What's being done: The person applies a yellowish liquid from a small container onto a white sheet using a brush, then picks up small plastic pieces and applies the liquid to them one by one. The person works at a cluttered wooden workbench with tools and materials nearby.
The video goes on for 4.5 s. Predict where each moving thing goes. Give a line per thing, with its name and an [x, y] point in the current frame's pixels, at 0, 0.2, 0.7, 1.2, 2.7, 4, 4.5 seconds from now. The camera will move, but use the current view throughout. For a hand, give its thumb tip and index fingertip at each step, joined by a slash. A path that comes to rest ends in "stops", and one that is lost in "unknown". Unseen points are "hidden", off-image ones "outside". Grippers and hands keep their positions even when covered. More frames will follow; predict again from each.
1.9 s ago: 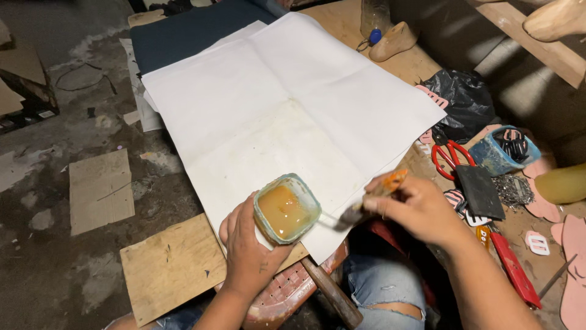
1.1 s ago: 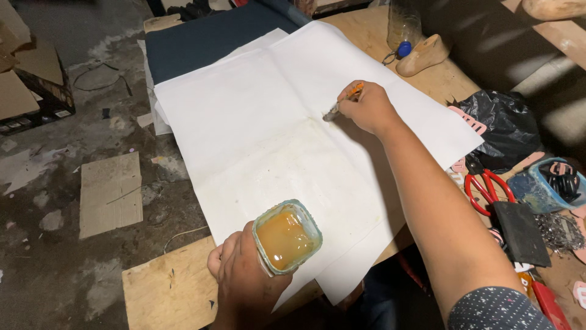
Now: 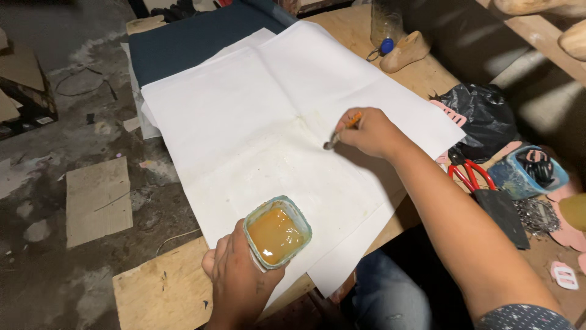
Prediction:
small blue-green glue container: [277, 233] [277, 231] [279, 231] [278, 229] [238, 246] [218, 250] [215, 255]
brush with orange-tipped handle: [342, 131] [380, 168] [410, 187] [351, 233] [411, 181] [317, 101] [345, 133]
left hand: [286, 265]/[254, 218] [288, 262]/[252, 217] [286, 267]/[251, 215] [292, 263]/[247, 219] [259, 275]/[208, 239] [244, 273]/[190, 244] [241, 275]/[190, 247]
right hand: [343, 135]/[341, 133] [379, 175]/[376, 173] [401, 194]/[400, 189] [358, 239]/[357, 227] [407, 181]/[409, 179] [313, 98]/[317, 102] [344, 140]/[342, 139]

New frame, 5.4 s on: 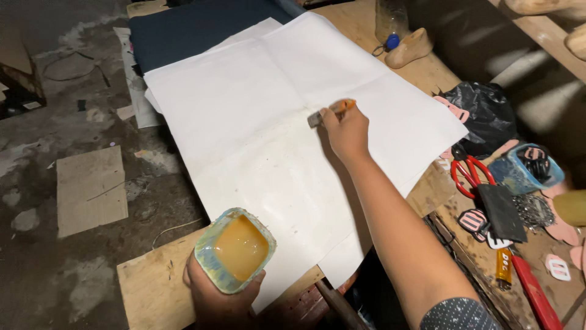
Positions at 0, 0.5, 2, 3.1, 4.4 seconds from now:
small blue-green glue container: [235, 249] [212, 253] [262, 166] [269, 172] [269, 172]
brush with orange-tipped handle: [331, 112] [365, 175] [378, 240] [399, 176] [354, 202]
large white sheet: [300, 131] [300, 131] [300, 131] [288, 131] [293, 131]
bunch of pink and white plastic buckles: [452, 108] [452, 108] [452, 108] [452, 108] [425, 102]
left hand: [260, 275]/[213, 241] [242, 274]/[186, 249] [277, 198]/[232, 159] [373, 184]/[365, 161] unknown
right hand: [323, 113]/[328, 115] [360, 186]/[359, 182] [385, 248]/[382, 234] [397, 161]/[391, 150] [417, 109]/[446, 105]

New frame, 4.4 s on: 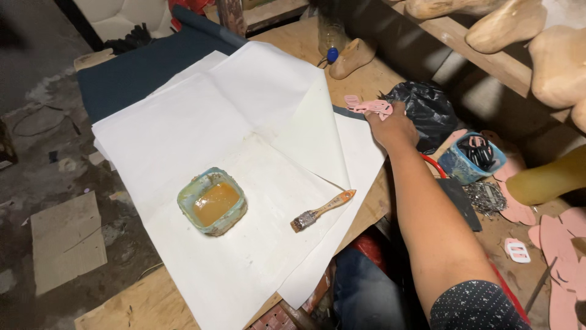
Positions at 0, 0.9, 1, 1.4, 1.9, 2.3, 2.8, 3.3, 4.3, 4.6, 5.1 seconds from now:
brush with orange-tipped handle: [322, 210] [322, 210] [322, 210] [322, 210] [322, 210] [322, 210] [322, 210] [322, 210] [309, 211] [242, 172] [240, 175]
bunch of pink and white plastic buckles: [371, 107] [360, 103] [360, 104] [390, 92] [291, 185] [286, 200] [287, 204] stops
small white plastic buckle: hidden hidden hidden hidden hidden hidden [287, 216] [248, 288] [226, 281] [227, 274] [224, 265]
small white plastic buckle with pink back: hidden hidden hidden hidden hidden hidden hidden hidden [266, 240] [212, 216] [212, 216]
right hand: [368, 114]/[395, 106] [360, 113]/[371, 105] [360, 114]/[369, 106] [384, 96]/[393, 84] [302, 203]/[298, 177] [312, 220]/[307, 199] [292, 222]/[294, 205] [268, 294]/[260, 280] [299, 224]/[297, 213] [234, 189]/[230, 174] [232, 186]/[227, 171]

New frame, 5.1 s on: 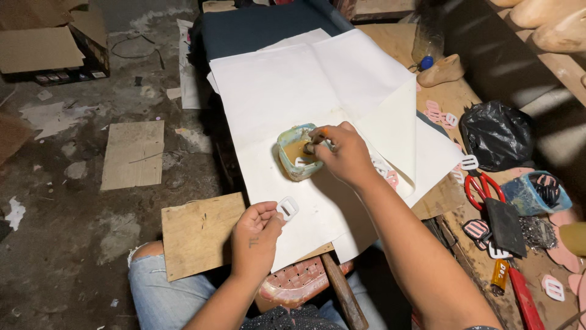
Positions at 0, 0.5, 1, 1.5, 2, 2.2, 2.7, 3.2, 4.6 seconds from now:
brush with orange-tipped handle: [316, 141] [329, 207] [324, 222] [328, 234] [340, 145] [332, 145] [331, 153] [325, 153] [354, 135]
small white plastic buckle with pink back: [301, 161] [301, 161] [301, 161] [301, 161] [301, 161] [301, 161] [301, 161] [300, 175] [317, 155]
left hand: [278, 215]/[277, 206] [281, 210]/[281, 203] [285, 214]/[287, 206] [279, 212]/[281, 208] [272, 219]/[278, 211] [269, 216]/[270, 211] [281, 172]/[284, 166] [298, 157]/[299, 160] [307, 163]/[310, 159]
right hand: [316, 146]/[316, 131] [326, 217]/[326, 207] [321, 232]/[320, 220] [328, 236]/[328, 226] [336, 152]/[339, 144] [324, 150]/[328, 145] [323, 157]/[326, 154] [316, 160]/[323, 159] [356, 133]/[359, 135]

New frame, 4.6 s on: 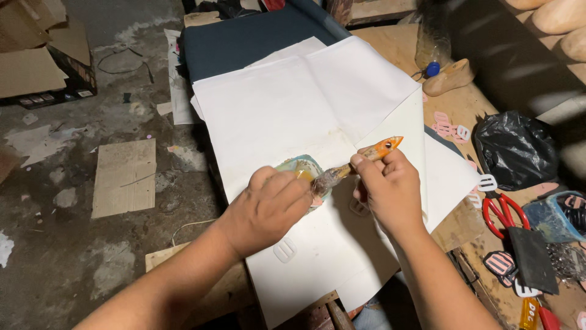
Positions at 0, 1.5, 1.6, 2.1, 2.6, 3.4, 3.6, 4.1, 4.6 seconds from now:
brush with orange-tipped handle: [356, 162] [340, 207] [343, 210] [352, 214] [345, 226] [327, 227] [324, 220] [309, 188] [324, 181]
small white plastic buckle with pink back: [315, 198] [291, 199] [292, 201] [292, 197] [290, 194] [282, 200] [276, 202] [278, 201] [272, 198]
left hand: [304, 205]/[307, 201] [283, 211]/[287, 211] [286, 214]/[288, 215] [285, 209]/[289, 209] [284, 208]/[287, 207] [279, 208]/[280, 211] [272, 206]/[273, 203] [280, 207]/[276, 198] [273, 202]/[271, 194]
right hand: [359, 161]/[362, 163] [343, 211]/[350, 202] [341, 215]/[348, 206] [346, 220]/[357, 211] [339, 231]/[350, 220] [325, 240]/[331, 229] [324, 228]/[328, 217] [308, 190]/[314, 185] [333, 176]/[330, 178]

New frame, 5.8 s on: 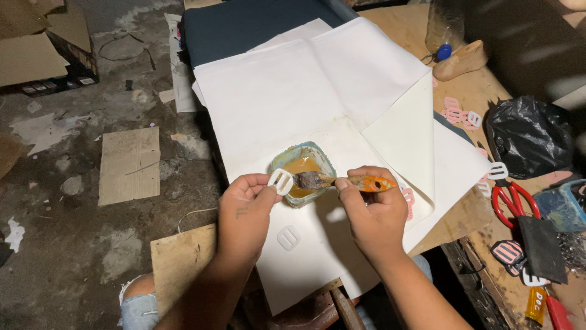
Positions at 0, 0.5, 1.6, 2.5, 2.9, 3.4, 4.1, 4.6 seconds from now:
brush with orange-tipped handle: [344, 182] [333, 198] [316, 208] [329, 178] [319, 196] [330, 193] [386, 216] [368, 248]
small white plastic buckle with pink back: [281, 182] [291, 177] [278, 177] [286, 174] [280, 186] [284, 181] [288, 241] [280, 281]
left hand: [274, 189]/[274, 180] [288, 191]/[285, 182] [273, 176]/[265, 173] [275, 171]/[271, 175] [274, 186]/[268, 179] [281, 191]/[276, 177] [274, 250]/[276, 244] [274, 301]/[282, 291]
right hand: [341, 186]/[349, 176] [327, 203]/[336, 193] [315, 217]/[319, 199] [320, 180]/[326, 172] [315, 203]/[322, 190] [328, 199]/[336, 188] [392, 210]/[390, 208] [374, 242]/[373, 238]

